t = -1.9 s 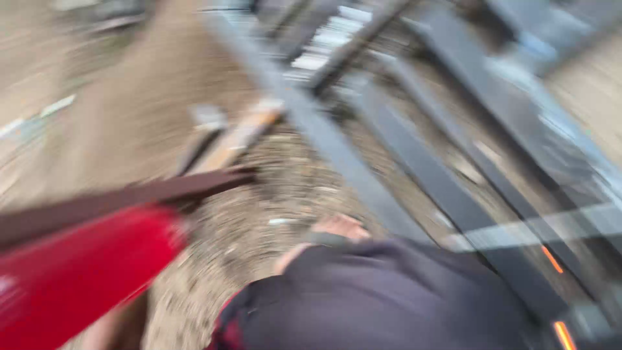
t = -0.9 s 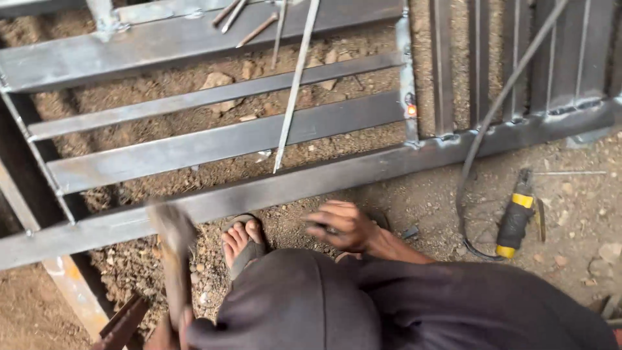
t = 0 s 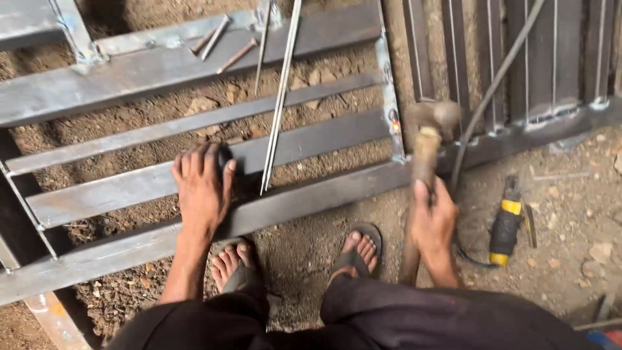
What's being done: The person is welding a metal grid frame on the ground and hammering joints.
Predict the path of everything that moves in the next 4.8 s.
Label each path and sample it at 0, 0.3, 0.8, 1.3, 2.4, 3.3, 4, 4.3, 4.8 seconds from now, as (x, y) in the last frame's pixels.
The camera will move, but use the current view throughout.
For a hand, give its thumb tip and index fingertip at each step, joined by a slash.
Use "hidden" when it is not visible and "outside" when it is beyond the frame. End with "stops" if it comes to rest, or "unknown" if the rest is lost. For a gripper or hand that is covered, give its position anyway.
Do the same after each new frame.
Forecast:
wooden-handled hammer: (424, 170) (413, 168) (447, 173) (430, 167) (405, 164) (417, 158) (425, 172) (416, 178) (403, 155)
small dark welding glass: (223, 156) (220, 156) (212, 169) hidden (172, 150) (186, 161) (183, 164) (184, 161) (179, 155)
left hand: (232, 162)/(214, 142) (228, 163)/(214, 141) (204, 178)/(196, 159) (163, 148)/(153, 129) (178, 148)/(169, 134) (189, 161)/(187, 145) (193, 158)/(191, 145) (194, 157)/(191, 143) (188, 157)/(185, 142)
right hand: (413, 184)/(417, 176) (410, 184)/(413, 181) (429, 199)/(426, 194) (420, 182)/(417, 179) (412, 190)/(411, 193) (415, 175)/(415, 179) (420, 185)/(411, 188) (413, 189)/(405, 188) (401, 175)/(399, 181)

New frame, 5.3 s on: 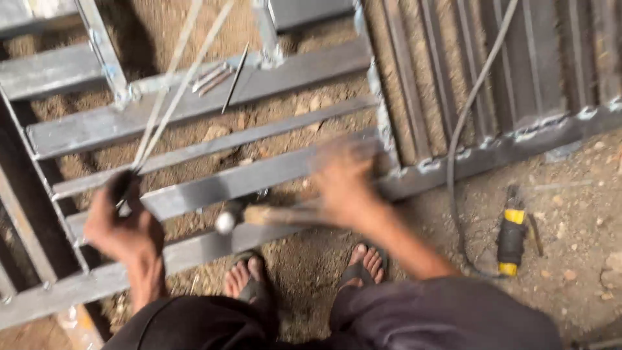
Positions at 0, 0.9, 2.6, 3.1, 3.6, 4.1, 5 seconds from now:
wooden-handled hammer: (272, 215) (226, 210) stops
black and yellow electrode holder: (512, 231) (512, 231) (569, 298) (520, 295) (514, 286) stops
small dark welding glass: (121, 188) (25, 241) hidden hidden hidden hidden hidden
long welding rod: (187, 83) hidden (181, 128) stops
long welding rod: (169, 78) hidden (130, 168) stops
left hand: (127, 184)/(128, 172) (52, 211)/(45, 208) (491, 312)/(500, 294) (512, 342)/(517, 338) (518, 331)/(529, 313) (520, 331)/(532, 311) (519, 337)/(524, 323)
right hand: (331, 208)/(317, 190) (446, 133)/(506, 120) (546, 313)/(605, 272) (506, 310)/(537, 263) (500, 303)/(529, 252) (500, 306)/(529, 254) (506, 306)/(529, 257)

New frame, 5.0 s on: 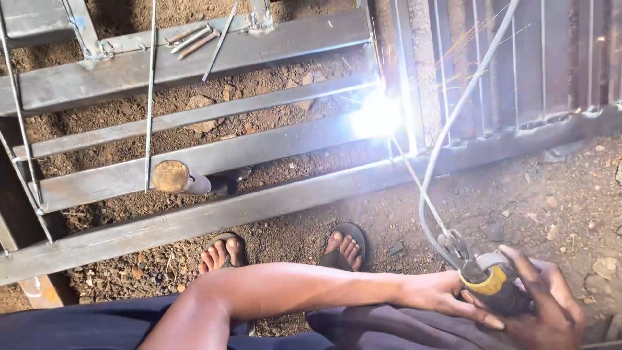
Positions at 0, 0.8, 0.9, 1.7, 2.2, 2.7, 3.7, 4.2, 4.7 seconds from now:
left hand: (491, 328)/(498, 314) (491, 326)/(501, 311) (490, 326)/(501, 310) (492, 321)/(505, 303) (492, 321)/(506, 304) stops

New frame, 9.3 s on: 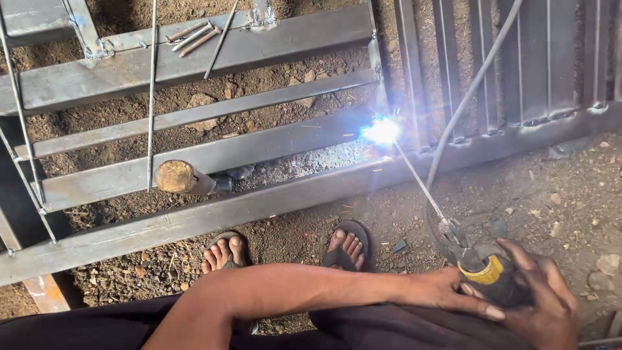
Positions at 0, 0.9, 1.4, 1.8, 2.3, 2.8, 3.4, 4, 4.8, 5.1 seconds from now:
wooden-handled hammer: (195, 181) (195, 181) (195, 181) (195, 181) (194, 192) (385, 162) (420, 155) (438, 165) (423, 182) (408, 176)
black and yellow electrode holder: (487, 271) (488, 270) (468, 267) (455, 265) (442, 262) (425, 268) (403, 275) stops
left hand: (493, 319)/(501, 305) (493, 314)/(500, 303) (490, 301)/(500, 266) (348, 294)/(353, 264) (127, 186)/(126, 151) (287, 200)/(309, 177) (295, 296)/(297, 286) (295, 297)/(298, 290) (289, 304)/(291, 299) (286, 296)/(289, 290)

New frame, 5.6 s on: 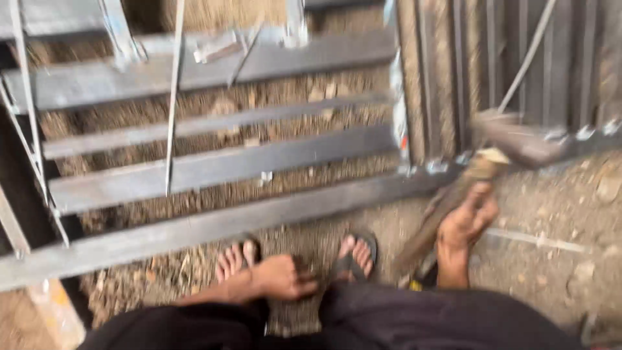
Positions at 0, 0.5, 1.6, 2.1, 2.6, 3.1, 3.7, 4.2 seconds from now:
wooden-handled hammer: (472, 183) (442, 183) (445, 191) (440, 189) (456, 183) (439, 167) (439, 176) (436, 161)
left hand: (303, 287)/(307, 280) (303, 277)/(307, 270) (270, 214)/(266, 211) (259, 210)/(257, 207) (228, 196)/(225, 211) (163, 176)/(165, 175) (165, 183)/(168, 180) (154, 177)/(161, 175)
right hand: (466, 182)/(440, 181) (434, 179)/(425, 184) (443, 199)/(433, 190) (430, 183)/(429, 187) (462, 195)/(442, 185) (432, 160)/(426, 173) (438, 171)/(418, 181) (435, 171)/(436, 174)

